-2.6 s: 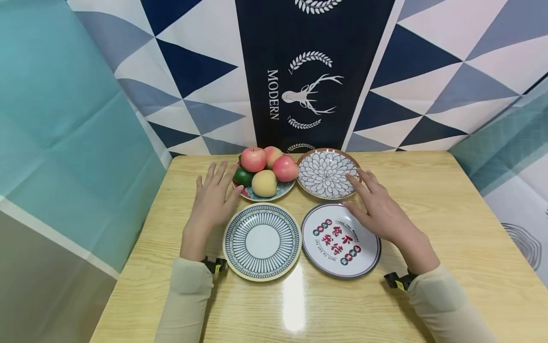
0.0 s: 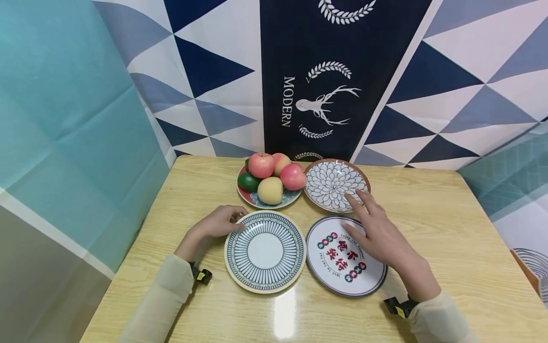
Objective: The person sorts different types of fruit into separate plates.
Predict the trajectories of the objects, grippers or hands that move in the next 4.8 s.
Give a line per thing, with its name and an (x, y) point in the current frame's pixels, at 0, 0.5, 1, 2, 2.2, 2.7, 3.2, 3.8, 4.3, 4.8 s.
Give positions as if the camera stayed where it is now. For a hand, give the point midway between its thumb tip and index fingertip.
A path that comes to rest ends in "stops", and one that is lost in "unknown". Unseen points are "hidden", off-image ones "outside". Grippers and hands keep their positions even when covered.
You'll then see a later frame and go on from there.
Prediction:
right hand: (354, 210) (349, 209) (332, 200) (300, 182) (298, 180) (293, 180) (291, 177) (292, 178) (298, 177) (297, 181)

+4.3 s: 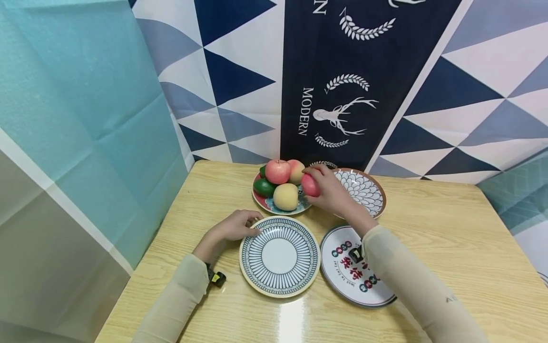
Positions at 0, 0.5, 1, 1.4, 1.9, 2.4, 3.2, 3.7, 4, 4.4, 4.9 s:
large red apple: (312, 185) (312, 189) (306, 199) (300, 209) (295, 217) (293, 222) (291, 235) (292, 238) stops
right hand: (314, 184) (313, 188) (306, 199) (299, 209) (296, 217) (294, 223) (290, 236) (292, 240) (292, 241) stops

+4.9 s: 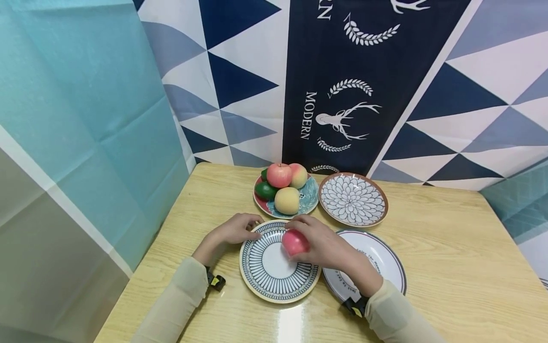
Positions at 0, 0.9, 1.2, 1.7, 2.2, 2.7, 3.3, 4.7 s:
large red apple: (296, 243) (297, 245) (297, 247) (298, 246) (297, 245) (299, 257) (291, 277) (291, 277)
right hand: (297, 243) (297, 242) (297, 243) (296, 244) (296, 243) (296, 235) (302, 217) (289, 180)

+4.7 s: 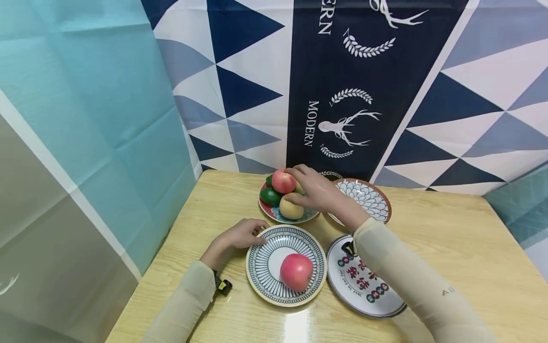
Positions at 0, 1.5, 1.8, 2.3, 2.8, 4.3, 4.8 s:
pinkish-red apple with stem: (283, 181) (281, 181) (281, 181) (280, 181) (281, 181) (284, 192) (280, 208)
right hand: (294, 185) (280, 181) (279, 182) (279, 183) (280, 183) (282, 194) (279, 210)

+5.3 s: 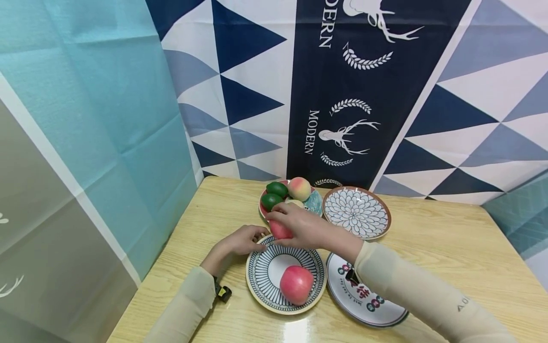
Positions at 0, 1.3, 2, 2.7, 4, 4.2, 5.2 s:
pinkish-red apple with stem: (281, 228) (283, 250) (286, 254) (291, 255) stops
right hand: (279, 230) (282, 256) (281, 250) (293, 230) (350, 217) (353, 218) (373, 229)

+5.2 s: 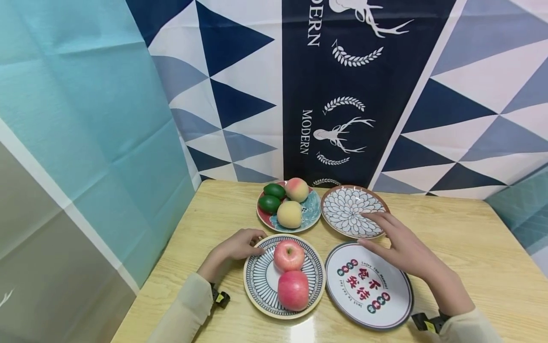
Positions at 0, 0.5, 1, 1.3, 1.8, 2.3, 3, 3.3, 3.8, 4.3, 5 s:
left hand: (276, 249) (276, 249) (276, 250) (276, 249) (276, 249) (276, 250) (276, 249) (274, 241) (288, 223) (311, 212) (315, 217)
right hand: (370, 229) (383, 231) (396, 238) (396, 243) (390, 255) (390, 259) stops

